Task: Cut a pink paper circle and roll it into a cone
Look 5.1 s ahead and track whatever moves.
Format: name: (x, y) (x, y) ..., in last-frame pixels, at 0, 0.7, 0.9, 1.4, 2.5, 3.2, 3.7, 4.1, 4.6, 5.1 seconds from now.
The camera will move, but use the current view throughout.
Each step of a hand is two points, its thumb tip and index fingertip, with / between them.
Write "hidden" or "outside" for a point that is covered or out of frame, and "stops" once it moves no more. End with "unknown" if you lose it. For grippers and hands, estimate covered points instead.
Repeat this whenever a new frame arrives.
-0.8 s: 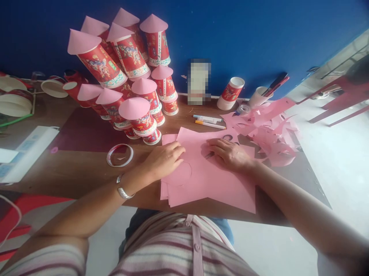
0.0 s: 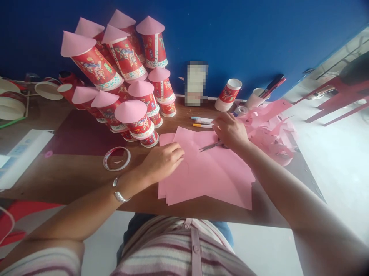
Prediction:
white glue stick: (205, 122) (210, 117) (206, 136) (202, 141) (203, 140) (201, 142) (197, 143) (195, 146) (195, 145) (201, 140)
translucent glue stick cap: hidden (203, 112) (200, 136) (189, 144) (190, 144) hidden hidden (184, 132) stops
left hand: (181, 155)/(181, 157) (180, 146)/(185, 142) (187, 146)/(190, 128) (190, 145)/(192, 142) (193, 150)/(192, 135) (196, 147)/(199, 142) (194, 147)/(194, 145) (194, 147)/(194, 147) (195, 147)/(194, 145) (182, 156)/(184, 157)
right hand: (214, 125)/(211, 125) (208, 119)/(213, 118) (203, 138)/(205, 139) (206, 141)/(202, 141) (210, 140)/(209, 139) (212, 138)/(209, 147) (209, 143)/(205, 141) (206, 144)/(206, 146) (206, 144)/(203, 146) (201, 140)/(202, 140)

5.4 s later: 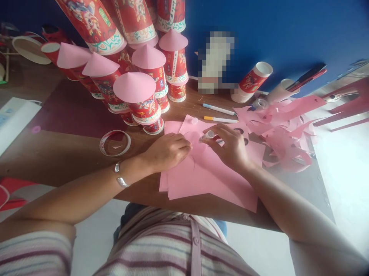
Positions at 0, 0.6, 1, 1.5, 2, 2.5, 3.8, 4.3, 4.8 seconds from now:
white glue stick: (208, 136) (202, 137) (203, 134) (210, 129) (209, 131) (205, 133) (239, 118) (236, 129) (231, 132)
right hand: (200, 137)/(203, 139) (195, 138)/(197, 139) (199, 134)/(201, 137) (207, 129)/(208, 129) (204, 131)/(204, 132) (199, 134)/(199, 136) (236, 119)/(236, 120) (243, 125)/(237, 125) (242, 126)/(228, 130)

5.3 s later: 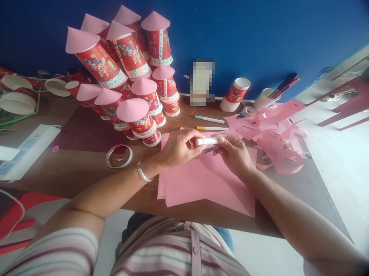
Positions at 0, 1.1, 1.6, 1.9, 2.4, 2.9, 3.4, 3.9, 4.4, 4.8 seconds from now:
white glue stick: (208, 141) (207, 140) (213, 133) (214, 133) (211, 136) (210, 138) (211, 132) stops
translucent glue stick cap: hidden hidden (189, 129) (194, 129) (196, 134) (200, 136) (203, 133) stops
left hand: (205, 145)/(205, 140) (204, 143)/(199, 139) (185, 134)/(191, 131) (198, 132)/(197, 129) (199, 138)/(196, 132) (200, 140)/(200, 135) (184, 151)/(188, 139) (186, 155)/(186, 142) (188, 156)/(186, 144) (193, 146)/(188, 141)
right hand: (219, 137)/(216, 143) (215, 143)/(215, 138) (218, 137)/(222, 135) (219, 137)/(222, 137) (217, 140)/(219, 137) (215, 141)/(215, 138) (220, 136)/(216, 130) (204, 150)/(202, 143) (198, 154)/(199, 146) (198, 156)/(199, 148)

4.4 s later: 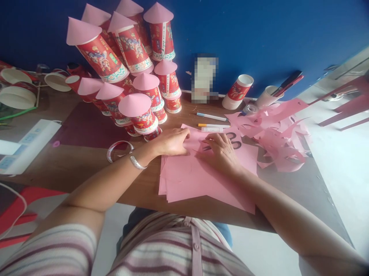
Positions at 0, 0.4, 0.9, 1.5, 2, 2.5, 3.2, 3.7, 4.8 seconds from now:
pink paper circle: (194, 143) (194, 145) (197, 135) (201, 136) (203, 143) (206, 149) (204, 150) stops
left hand: (189, 153)/(187, 141) (194, 143)/(189, 138) (195, 130)/(189, 130) (196, 129)/(191, 131) (201, 141)/(194, 141) (204, 144)/(196, 143) (209, 144)/(201, 150) (207, 145)/(197, 152) (206, 145)/(200, 150)
right hand: (199, 151)/(200, 143) (199, 153)/(200, 146) (206, 142)/(209, 145) (214, 141)/(213, 143) (210, 140)/(211, 145) (207, 143)/(211, 146) (204, 148)/(207, 136) (203, 149)/(205, 138) (199, 152)/(202, 137)

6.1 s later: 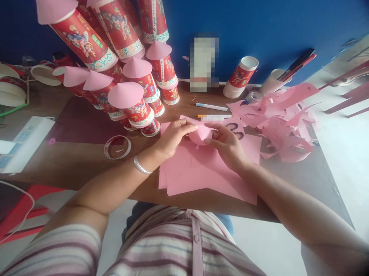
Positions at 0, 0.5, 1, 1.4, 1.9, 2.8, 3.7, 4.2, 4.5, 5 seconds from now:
left hand: (202, 127)/(197, 131) (206, 141)/(204, 139) (205, 139)/(206, 139) (204, 139)/(206, 139) (204, 140)/(206, 141) (203, 134)/(199, 140) (200, 131)/(196, 136) (201, 130)/(198, 136) (199, 126)/(198, 132) (199, 123)/(200, 128)
right hand: (204, 138)/(205, 126) (208, 137)/(206, 126) (207, 137)/(206, 127) (207, 137)/(205, 128) (206, 138)/(205, 128) (207, 139)/(205, 130) (207, 140)/(205, 129) (208, 140)/(206, 129) (209, 137)/(208, 128) (211, 143)/(213, 122)

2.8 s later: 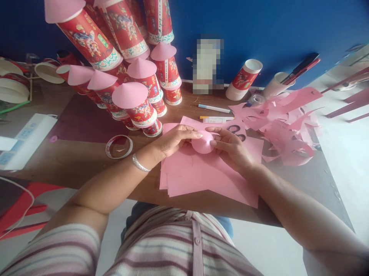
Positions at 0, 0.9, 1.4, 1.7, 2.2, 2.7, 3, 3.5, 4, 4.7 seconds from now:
pink paper circle: (203, 142) (203, 141) (203, 141) (204, 140) (203, 133) (202, 132) (202, 131) (203, 132) (202, 129) (206, 129)
left hand: (206, 136)/(201, 141) (203, 132)/(198, 138) (204, 132)/(201, 137) (202, 127)/(201, 134) (202, 125)/(203, 130) (202, 124)/(201, 132) (201, 124)/(201, 132) (204, 125)/(206, 134) (201, 122)/(200, 131) (199, 122)/(200, 126)
right hand: (210, 141)/(207, 131) (210, 141)/(208, 131) (210, 141)/(208, 131) (212, 139)/(210, 130) (214, 145)/(217, 124) (202, 149)/(200, 132) (201, 150)/(203, 132) (201, 150)/(201, 132) (203, 148)/(200, 132) (218, 130)/(216, 128)

